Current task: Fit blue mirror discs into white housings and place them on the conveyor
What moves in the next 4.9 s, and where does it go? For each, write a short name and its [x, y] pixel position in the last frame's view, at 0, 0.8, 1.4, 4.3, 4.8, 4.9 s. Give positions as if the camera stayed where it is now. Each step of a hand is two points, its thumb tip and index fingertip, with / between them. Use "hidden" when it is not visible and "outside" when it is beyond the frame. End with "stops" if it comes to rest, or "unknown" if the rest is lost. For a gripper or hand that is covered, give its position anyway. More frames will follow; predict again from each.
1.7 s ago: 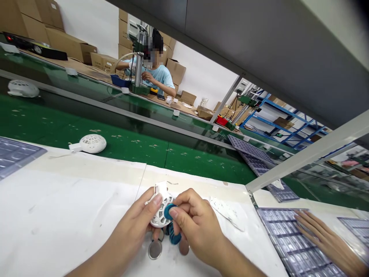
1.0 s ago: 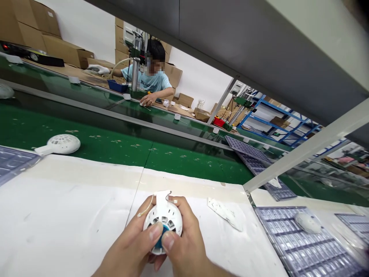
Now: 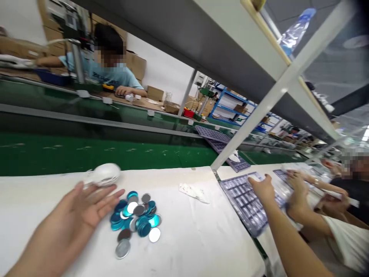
white round housing: [105, 175] [118, 130] stops
white round housing: [258, 178] [97, 196] [102, 204] [117, 225] [113, 160] [112, 156]
white round housing: hidden hidden hidden [241, 176] [228, 177] [227, 177]
blue mirror disc: hidden hidden [121, 249] [115, 231] hidden hidden
left hand: [91, 181]/[107, 183] [95, 190]/[112, 197] [99, 198]/[112, 186] [127, 235]/[131, 203] unknown
right hand: [249, 176]/[261, 174] [125, 238]/[124, 246] [122, 247]/[112, 256] [116, 227]/[112, 220] [260, 171]/[266, 171] [261, 174]/[266, 175]

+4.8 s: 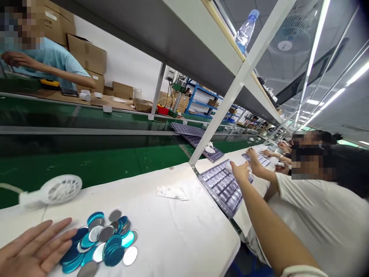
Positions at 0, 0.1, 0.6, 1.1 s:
right hand: [231, 160]/[236, 159] [232, 162]/[236, 162] [200, 173]/[206, 165] [121, 208]/[105, 219]

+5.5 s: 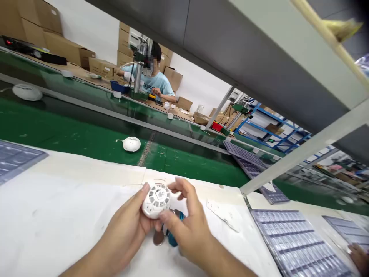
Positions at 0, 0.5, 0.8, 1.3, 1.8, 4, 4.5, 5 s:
white round housing: [156, 199] [146, 193] [150, 197] [158, 207] [160, 208] [156, 157] stops
white round housing: hidden hidden hidden hidden [288, 219] [308, 218] [182, 220] [163, 208]
blue mirror disc: hidden hidden [177, 219] [168, 213] [168, 210] hidden hidden hidden
left hand: [152, 183]/[164, 191] [142, 175]/[152, 189] [149, 181]/[158, 197] [161, 192]/[160, 209] [165, 196]/[167, 193] [145, 178]/[149, 182] [174, 200]/[185, 203] [158, 187]/[171, 199]

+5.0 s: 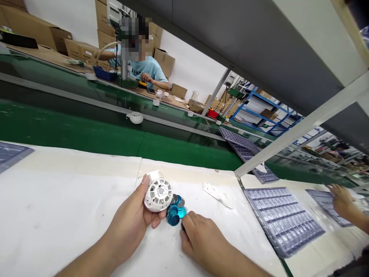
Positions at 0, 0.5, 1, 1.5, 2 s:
white round housing: [158, 195] [162, 200] [162, 202] [171, 216] [167, 210]
blue mirror disc: [183, 224] [178, 206] [170, 205] [172, 229] [168, 218]
left hand: [153, 175]/[167, 186] [158, 186]/[167, 193] [165, 187]/[168, 194] [172, 214]/[177, 201] [173, 204]/[176, 202]
right hand: [187, 233]/[182, 230] [183, 208]/[174, 205] [176, 208]/[171, 205] [174, 228]/[164, 192] [164, 237]/[163, 187]

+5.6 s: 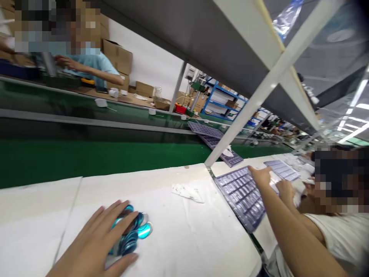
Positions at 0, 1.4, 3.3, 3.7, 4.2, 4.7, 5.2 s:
white round housing: [271, 177] [71, 230] outside [77, 263] [45, 216] [20, 127] [20, 127]
blue mirror disc: hidden [141, 208] [92, 272] [109, 254] [54, 209] [73, 152] hidden
pile of blue mirror discs: [130, 230] [109, 247] [109, 247] [109, 247] [109, 247] [97, 248] [102, 243]
left hand: [132, 247]/[137, 215] [79, 210]/[100, 212] unknown
right hand: [251, 166]/[259, 165] [149, 208]/[149, 211] outside/[98, 231] [93, 276]/[108, 223] [135, 203]/[135, 187] outside/[82, 246] [108, 272]/[102, 224]

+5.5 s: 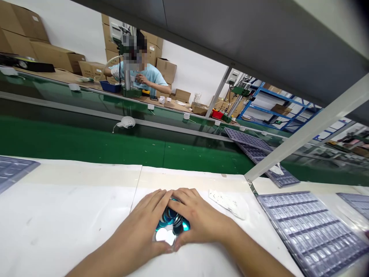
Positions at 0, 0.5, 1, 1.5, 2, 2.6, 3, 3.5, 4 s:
pile of blue mirror discs: [170, 225] [168, 219] [167, 216] [173, 216] [167, 212] [160, 213] [158, 215] [159, 217] [163, 227]
left hand: [168, 250]/[172, 195] [153, 240]/[159, 203] [160, 216]/[164, 215] [167, 207]/[171, 209] [166, 203]/[170, 225] [149, 191]/[157, 214] [150, 189]/[155, 213] [154, 190]/[161, 211] [170, 203]/[176, 221]
right hand: [172, 257]/[162, 203] [178, 240]/[173, 203] [176, 222]/[176, 212] [170, 231]/[171, 226] [168, 222]/[160, 217] [177, 197]/[174, 196] [166, 216]/[169, 210] [176, 205]/[177, 208] [160, 222]/[168, 217]

